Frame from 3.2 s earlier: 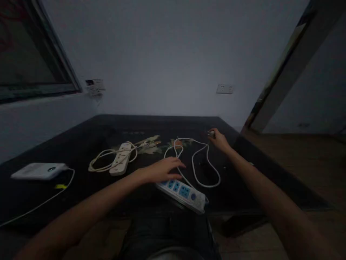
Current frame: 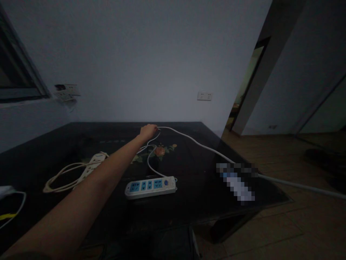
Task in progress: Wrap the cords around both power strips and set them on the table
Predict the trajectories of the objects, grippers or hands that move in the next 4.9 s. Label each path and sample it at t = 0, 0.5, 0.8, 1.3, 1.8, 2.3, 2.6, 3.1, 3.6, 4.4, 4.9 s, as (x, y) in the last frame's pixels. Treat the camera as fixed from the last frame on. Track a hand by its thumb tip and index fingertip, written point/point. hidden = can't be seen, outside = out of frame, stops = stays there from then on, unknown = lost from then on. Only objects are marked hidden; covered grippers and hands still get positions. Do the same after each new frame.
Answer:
white power strip with blue sockets and cord: (151, 187) (151, 187) (152, 187) (152, 187) (152, 187) (154, 187) (126, 163) (57, 109) (150, 177) (162, 209) (162, 187)
left hand: (157, 129)/(157, 130) (160, 139)/(159, 135) unknown

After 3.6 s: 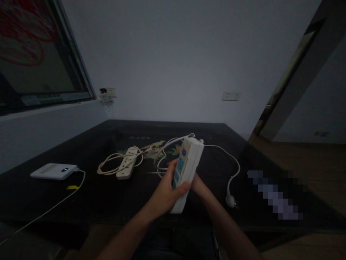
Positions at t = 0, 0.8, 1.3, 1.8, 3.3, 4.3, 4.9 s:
white power strip with blue sockets and cord: (185, 173) (197, 205) (194, 185) (205, 194) (177, 170) (165, 165) (167, 168)
left hand: (191, 181)/(184, 160) (202, 228)/(196, 189) (194, 202)/(188, 173) (175, 167)/(178, 165) (175, 179)/(174, 165) (158, 168)/(169, 168) (157, 169)/(172, 171)
right hand: (174, 165)/(170, 166) (174, 172)/(171, 171) (196, 182)/(193, 176) (208, 182)/(200, 175) (184, 172)/(183, 165) (174, 205)/(173, 204) (184, 187)/(188, 186)

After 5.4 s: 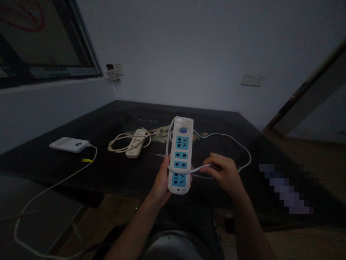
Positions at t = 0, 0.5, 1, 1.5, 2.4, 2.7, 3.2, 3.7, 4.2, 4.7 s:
white power strip with blue sockets and cord: (181, 156) (182, 157) (183, 158) (183, 160) (185, 160) (187, 162) (184, 161) (184, 157) (182, 156) (180, 157)
left hand: (169, 154)/(188, 161) (170, 156)/(189, 163) (170, 156)/(191, 166) (171, 158)/(195, 171) (177, 160)/(182, 157) (177, 163)/(183, 157) (176, 160)/(181, 156) (179, 161)/(180, 158) (175, 160)/(180, 156) (174, 159)/(174, 151)
right hand: (198, 166)/(203, 170) (202, 171)/(206, 173) (202, 168)/(206, 174) (202, 170)/(207, 177) (202, 172)/(206, 176) (202, 173)/(205, 176) (193, 185)/(192, 181) (187, 186)/(186, 186) (189, 184)/(186, 183) (188, 186)/(185, 185)

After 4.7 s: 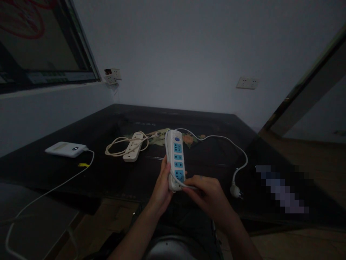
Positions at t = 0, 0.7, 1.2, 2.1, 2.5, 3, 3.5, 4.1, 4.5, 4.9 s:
white power strip with blue sockets and cord: (176, 160) (176, 163) (174, 159) (174, 159) (176, 159) (178, 160) (179, 161) (182, 164) (206, 193) (195, 181)
left hand: (171, 162)/(170, 154) (174, 168)/(169, 156) (169, 161)/(169, 154) (174, 164)/(175, 156) (175, 165)/(177, 157) (176, 169)/(168, 152) (176, 170)/(170, 152) (170, 176)/(171, 154) (187, 205)/(190, 182) (186, 192)/(187, 176)
right hand: (184, 189)/(181, 188) (234, 159)/(229, 162) (199, 198)/(195, 197) (184, 199)/(180, 197) (200, 186)/(202, 189) (212, 177)/(213, 182) (214, 171)/(213, 173) (193, 175)/(196, 177) (192, 178)/(196, 178) (183, 167)/(185, 170)

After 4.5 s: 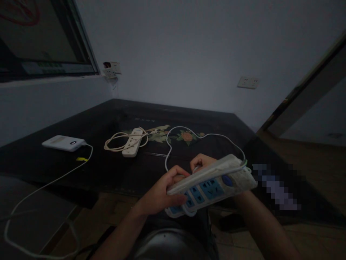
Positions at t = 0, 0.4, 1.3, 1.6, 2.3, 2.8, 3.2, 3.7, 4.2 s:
white power strip with blue sockets and cord: (204, 189) (194, 178) (186, 173) (180, 174) (169, 153) (172, 156) (172, 158) (172, 161) (174, 162)
left hand: (186, 200)/(189, 178) (185, 187)/(186, 172) (179, 184)/(178, 170) (169, 185)/(170, 172) (165, 165)/(161, 157) (165, 165)/(169, 162) (165, 164)/(172, 163) (162, 164)/(169, 166) (165, 169)/(169, 168)
right hand: (191, 174)/(194, 174) (183, 163)/(185, 166) (190, 162)/(195, 166) (192, 156)/(201, 160) (167, 181)/(174, 187) (178, 172)/(178, 181) (175, 179)/(173, 185) (173, 185)/(177, 188) (176, 185)/(176, 188)

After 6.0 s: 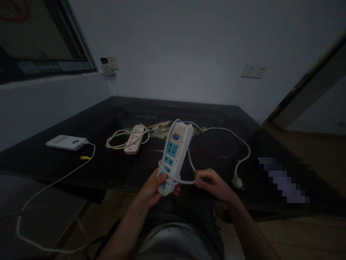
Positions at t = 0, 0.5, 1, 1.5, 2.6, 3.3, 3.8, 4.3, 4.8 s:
white power strip with blue sockets and cord: (174, 158) (198, 188) (196, 181) (193, 176) (172, 151) (169, 149) (170, 151) (155, 147) (187, 175)
left hand: (168, 175)/(175, 173) (181, 208)/(180, 193) (182, 195)/(182, 177) (183, 189)/(186, 169) (167, 168)/(163, 153) (167, 163)/(167, 156) (162, 165)/(170, 160) (143, 161)/(160, 156) (163, 200)/(170, 176)
right hand: (193, 182)/(198, 189) (188, 174)/(193, 175) (185, 167)/(186, 168) (181, 161)/(183, 164) (175, 166)/(171, 163) (177, 170)/(177, 176) (175, 174)/(175, 181) (195, 166)/(197, 169) (186, 155)/(191, 159)

